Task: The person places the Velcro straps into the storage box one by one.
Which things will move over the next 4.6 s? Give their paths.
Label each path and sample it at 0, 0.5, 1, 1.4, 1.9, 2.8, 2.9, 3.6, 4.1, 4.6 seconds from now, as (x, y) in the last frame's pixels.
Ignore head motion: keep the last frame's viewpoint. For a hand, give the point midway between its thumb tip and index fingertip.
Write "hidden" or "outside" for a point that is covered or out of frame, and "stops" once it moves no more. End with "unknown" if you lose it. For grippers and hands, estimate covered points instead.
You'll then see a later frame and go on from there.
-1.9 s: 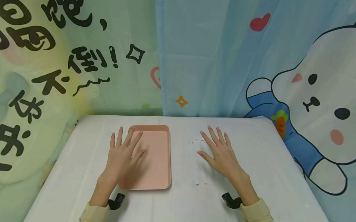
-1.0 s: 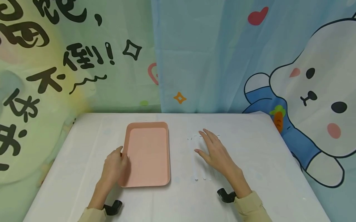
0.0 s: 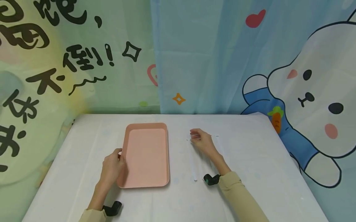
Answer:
white Velcro strap: (192, 160) (192, 159) (190, 156) (183, 156) (173, 155) (151, 156) (149, 156) (137, 157) (131, 159) (127, 162)
right hand: (198, 134) (195, 135) (195, 130) (189, 128) (180, 127) (159, 130) (157, 130) (146, 132) (140, 134) (137, 138)

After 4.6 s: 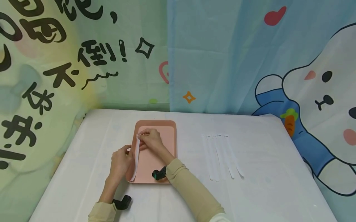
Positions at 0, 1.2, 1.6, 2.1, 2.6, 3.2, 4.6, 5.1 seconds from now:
right hand: (147, 135) (150, 136) (154, 135) (159, 135) (164, 135) (173, 132) (204, 136) (216, 135)

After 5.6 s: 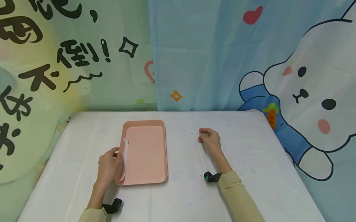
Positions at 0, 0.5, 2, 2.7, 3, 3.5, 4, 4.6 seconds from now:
white Velcro strap: (202, 155) (202, 155) (201, 155) (193, 156) (190, 155) (187, 155) (184, 155) (179, 154)
right hand: (206, 132) (205, 132) (205, 130) (199, 130) (197, 130) (193, 129) (190, 128) (185, 127)

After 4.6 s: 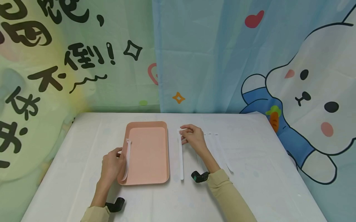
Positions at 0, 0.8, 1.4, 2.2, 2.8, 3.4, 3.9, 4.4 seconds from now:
white Velcro strap: (181, 155) (173, 154) (166, 154) (157, 155) (149, 155) (143, 157) (138, 157) (135, 158)
right hand: (187, 129) (181, 128) (174, 128) (166, 129) (159, 130) (153, 132) (149, 133) (147, 134)

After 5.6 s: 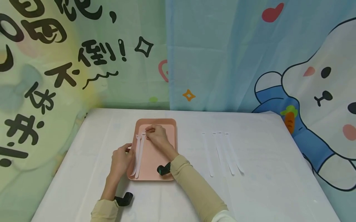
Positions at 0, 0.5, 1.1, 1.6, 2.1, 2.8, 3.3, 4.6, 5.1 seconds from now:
right hand: (154, 131) (161, 130) (168, 130) (174, 129) (182, 130) (195, 132) (205, 132) (212, 131) (209, 132)

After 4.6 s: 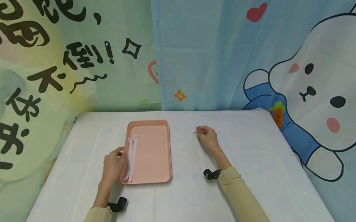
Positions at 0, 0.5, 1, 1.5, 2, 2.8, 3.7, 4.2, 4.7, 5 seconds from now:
white Velcro strap: (201, 154) (199, 154) (197, 154) (197, 153) (197, 152) (183, 155) (172, 154) (162, 155) (155, 156) (154, 155)
right hand: (204, 130) (201, 132) (198, 132) (197, 132) (195, 130) (189, 128) (178, 127) (169, 128) (163, 130) (161, 130)

